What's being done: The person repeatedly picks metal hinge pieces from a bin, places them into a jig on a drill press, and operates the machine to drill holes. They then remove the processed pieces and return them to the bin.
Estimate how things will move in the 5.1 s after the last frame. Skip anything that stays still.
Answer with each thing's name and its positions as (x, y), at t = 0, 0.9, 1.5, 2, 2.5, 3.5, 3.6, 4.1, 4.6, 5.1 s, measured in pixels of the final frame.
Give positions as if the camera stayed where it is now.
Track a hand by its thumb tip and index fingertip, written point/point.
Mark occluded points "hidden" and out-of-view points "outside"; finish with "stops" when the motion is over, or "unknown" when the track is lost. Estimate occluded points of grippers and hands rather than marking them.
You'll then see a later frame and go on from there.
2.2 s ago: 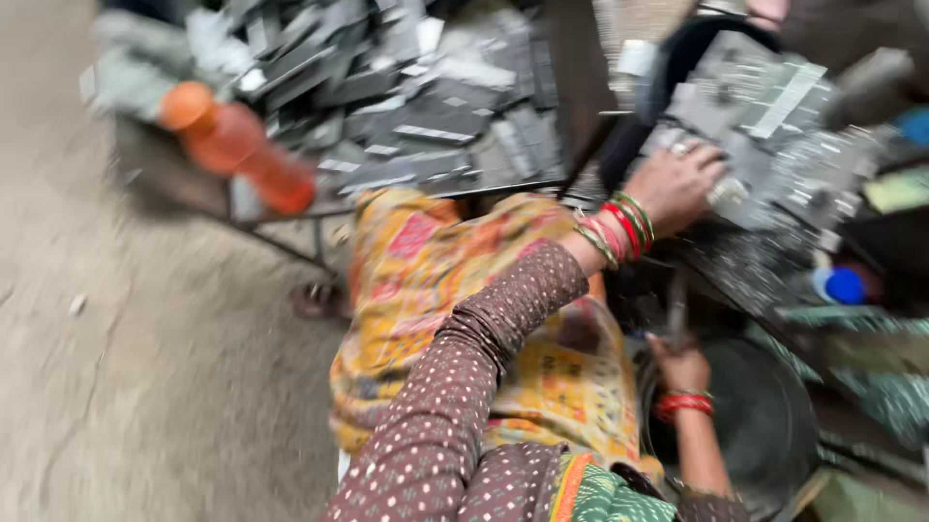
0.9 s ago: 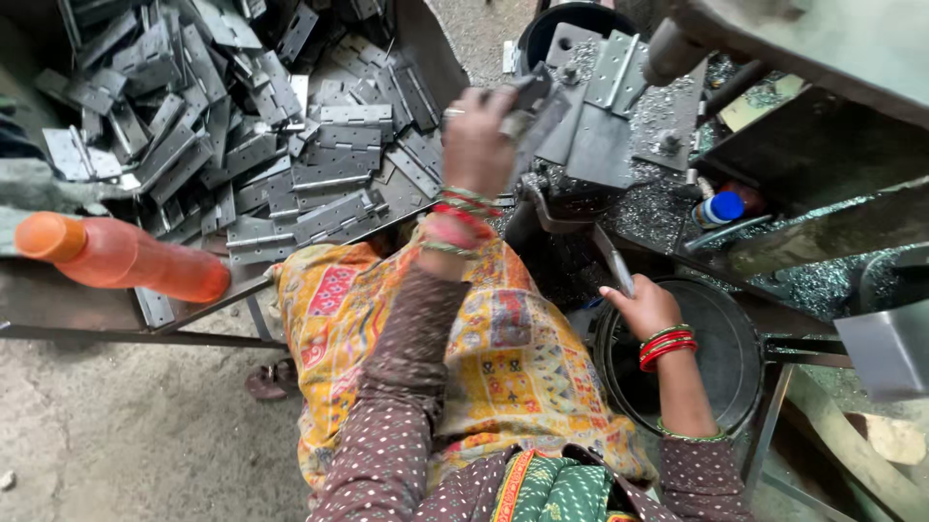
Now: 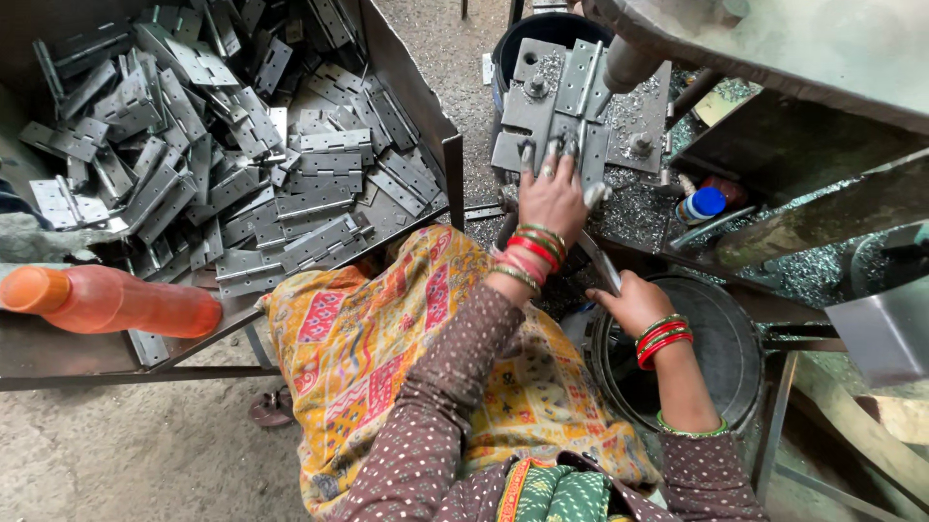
metal press lever handle: (599, 262) (628, 238) (609, 261) (603, 258) (596, 266) (597, 230) (596, 229) (602, 232) (603, 256) (604, 257)
steel butt hinge: (578, 152) (613, 102) (613, 95) (616, 72) (611, 66) (582, 82) (581, 63) (587, 112) (607, 110) (609, 90)
left hand: (586, 183)/(570, 174) (600, 144)/(596, 134) (599, 141)/(597, 134) (597, 129)/(594, 126) (587, 109)/(587, 112) (562, 93)/(554, 84) (579, 84)/(567, 79) (582, 144)/(567, 126) (597, 144)/(586, 131) (605, 132)/(592, 117)
right hand: (590, 291)/(621, 293) (618, 267)/(647, 274) (600, 290)/(623, 288) (590, 286)/(610, 285) (582, 291)/(606, 292) (589, 257)/(616, 262) (588, 259)/(614, 265) (593, 259)/(619, 266) (596, 279)/(618, 280) (595, 279)/(616, 279)

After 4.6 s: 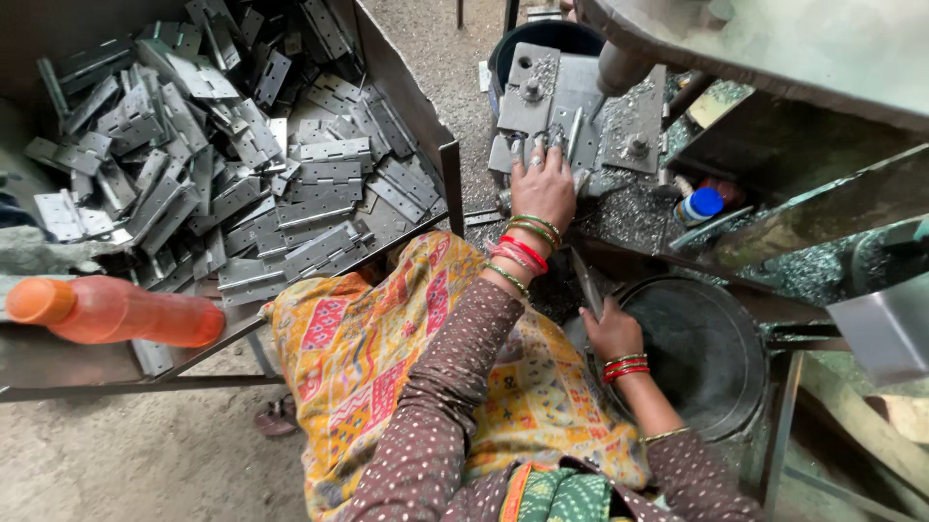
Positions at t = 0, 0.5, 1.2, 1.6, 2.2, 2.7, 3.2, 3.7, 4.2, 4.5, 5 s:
metal press lever handle: (586, 283) (588, 284) (597, 275) (602, 281) (640, 264) (640, 262) (644, 260) (622, 254) (603, 260) (601, 268) (607, 271)
steel butt hinge: (573, 141) (577, 119) (587, 102) (593, 82) stops
steel butt hinge: (325, 251) (325, 251) (325, 251) (338, 253) (349, 254) (351, 254) (363, 251) (421, 204) (591, 145) (592, 144) (592, 134)
left hand: (569, 173)/(557, 159) (577, 160)/(564, 144) (569, 162)/(567, 154) (586, 160)/(585, 154) (343, 256)/(346, 227) (330, 272)/(306, 244) (348, 256)/(347, 240) (407, 211)/(409, 201) (579, 188)/(585, 163) (571, 197)/(570, 182) (574, 182)/(571, 173)
right hand: (579, 307)/(603, 308) (578, 307)/(601, 307) (587, 301)/(616, 300) (585, 303)/(609, 299) (635, 299)/(662, 313) (634, 296)/(655, 307) (638, 291)/(660, 301) (616, 285)/(643, 292) (596, 290)/(626, 298) (596, 300)/(622, 306) (607, 304)/(632, 305)

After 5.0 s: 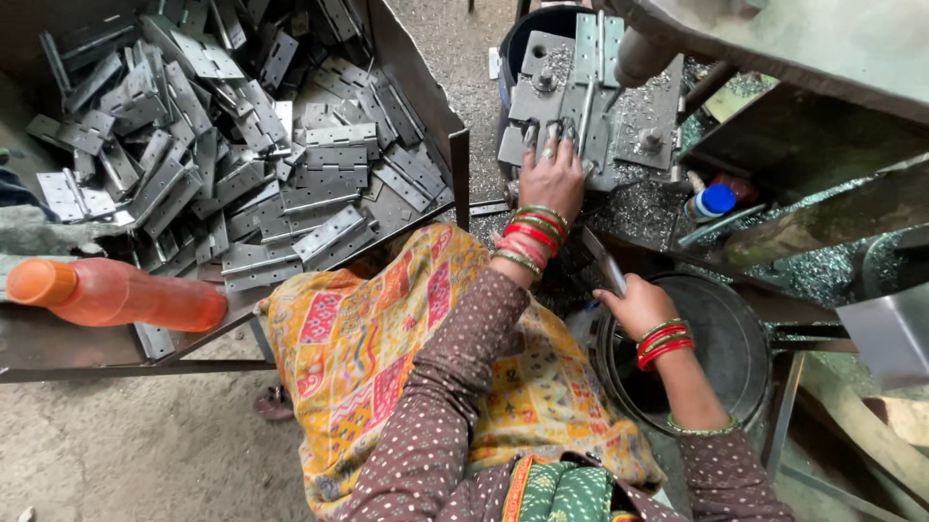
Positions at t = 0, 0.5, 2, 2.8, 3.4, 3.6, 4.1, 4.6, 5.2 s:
metal press lever handle: (604, 262) (606, 261) (595, 257) (601, 258) (603, 260) (592, 275) (590, 276) (595, 278) (642, 263)
steel butt hinge: (585, 120) (594, 98) (587, 135) (587, 133) (587, 114) (584, 110) (593, 91) (592, 77) (596, 73)
left hand: (572, 171)/(569, 162) (580, 149)/(580, 143) (589, 167)/(586, 161) (581, 169)/(572, 155) (577, 147)/(574, 139) (574, 151)/(572, 140) (579, 146)/(576, 145) (580, 137)/(580, 132) (363, 241)/(354, 202)
right hand: (602, 296)/(628, 297) (600, 296)/(626, 297) (590, 288)/(618, 291) (596, 289)/(623, 292) (596, 295)/(622, 298) (579, 298)/(603, 298) (577, 300)/(604, 300) (581, 297)/(607, 298) (634, 299)/(656, 311)

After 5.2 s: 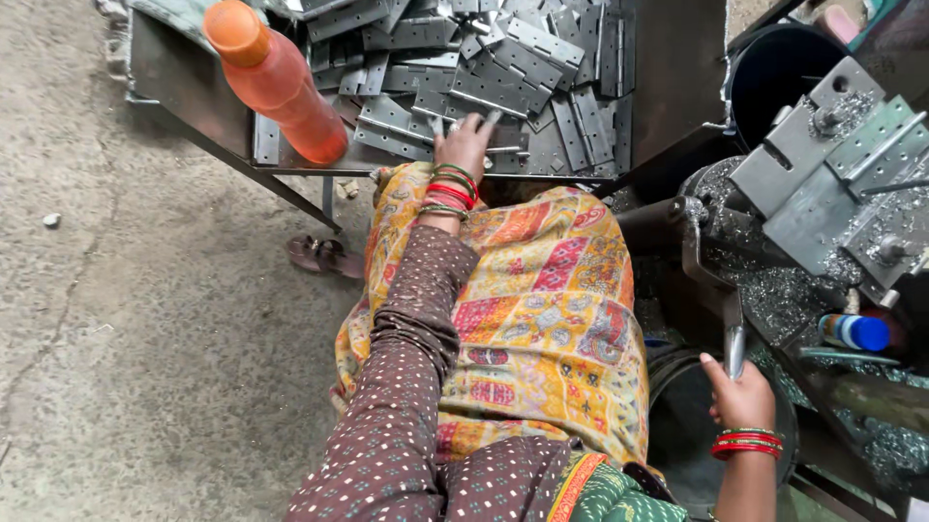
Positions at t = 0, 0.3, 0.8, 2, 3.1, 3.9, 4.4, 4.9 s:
metal press lever handle: (733, 331) (735, 336) (694, 317) (697, 313) (676, 309) (680, 311) (675, 310) (703, 302)
steel butt hinge: (485, 138) (492, 150) (822, 128) (807, 167) (813, 181) (823, 164) (828, 160) (835, 158)
left hand: (483, 150)/(500, 107) (485, 143)/(503, 130) (753, 167)/(756, 102) (720, 223)/(768, 207) (752, 210)/(749, 193) (765, 192)/(762, 180) (749, 200)/(743, 195) (756, 199)/(750, 191)
right hand: (703, 357)/(715, 379) (706, 360)/(719, 384) (672, 338)/(685, 356) (675, 327)/(690, 346) (650, 330)/(669, 345) (664, 327)/(680, 345) (656, 322)/(674, 342) (683, 327)/(699, 346)

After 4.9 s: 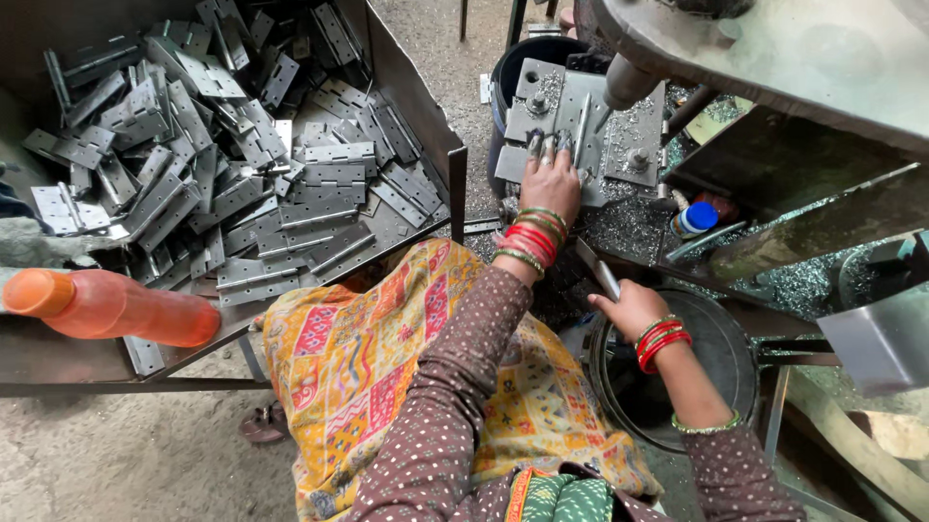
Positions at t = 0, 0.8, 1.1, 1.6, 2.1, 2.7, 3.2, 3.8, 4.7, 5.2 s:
metal press lever handle: (598, 270) (582, 296) (589, 277) (587, 273) (587, 273) (590, 284) (593, 280) (582, 289) (593, 270) (594, 271)
steel butt hinge: (582, 128) (587, 98) (580, 134) (589, 155) (552, 158) (581, 151) (581, 133) (578, 128) (584, 115) (584, 97)
left hand: (569, 178)/(564, 174) (567, 146)/(566, 147) (564, 193)/(558, 191) (583, 181)/(582, 175) (557, 192)/(520, 167) (584, 195)/(566, 179) (574, 170)/(567, 161) (566, 168)/(564, 155) (572, 168)/(570, 160) (565, 153)/(566, 150)
right hand: (596, 299)/(621, 305) (570, 316)/(590, 316) (587, 306)/(612, 311) (582, 300)/(606, 306) (583, 301)/(607, 306) (582, 311)/(604, 316) (586, 310)/(609, 312) (573, 308)/(596, 312) (585, 297)/(610, 302) (588, 300)/(614, 306)

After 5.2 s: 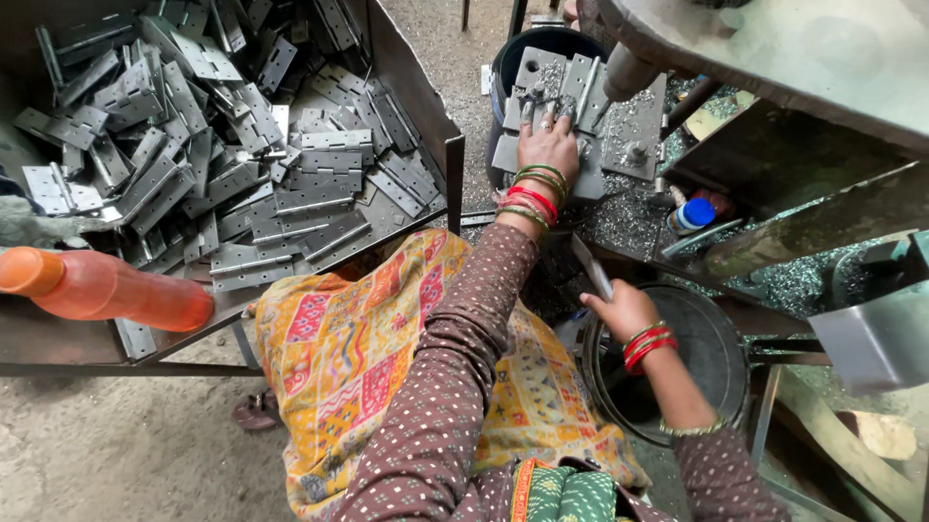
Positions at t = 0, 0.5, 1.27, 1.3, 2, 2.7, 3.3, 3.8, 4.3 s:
metal press lever handle: (591, 268) (600, 267) (592, 278) (593, 275) (637, 266) (593, 269) (591, 267) (585, 283) (586, 280)
steel butt hinge: (335, 239) (335, 239) (335, 239) (335, 239) (354, 240) (553, 149) (572, 148) (576, 142) (577, 125)
left hand: (565, 149)/(566, 146) (573, 139)/(572, 141) (570, 161)/(571, 153) (568, 165)/(568, 152) (354, 232)/(360, 220) (541, 172)/(527, 130) (573, 187)/(553, 175) (564, 187)/(558, 176) (577, 165)/(563, 160)
right hand: (583, 297)/(609, 304) (588, 294)/(614, 297) (576, 301)/(603, 306) (578, 300)/(606, 305) (628, 295)/(656, 310) (585, 295)/(607, 301) (586, 291)/(614, 299) (577, 310)/(598, 306) (579, 307)/(604, 312)

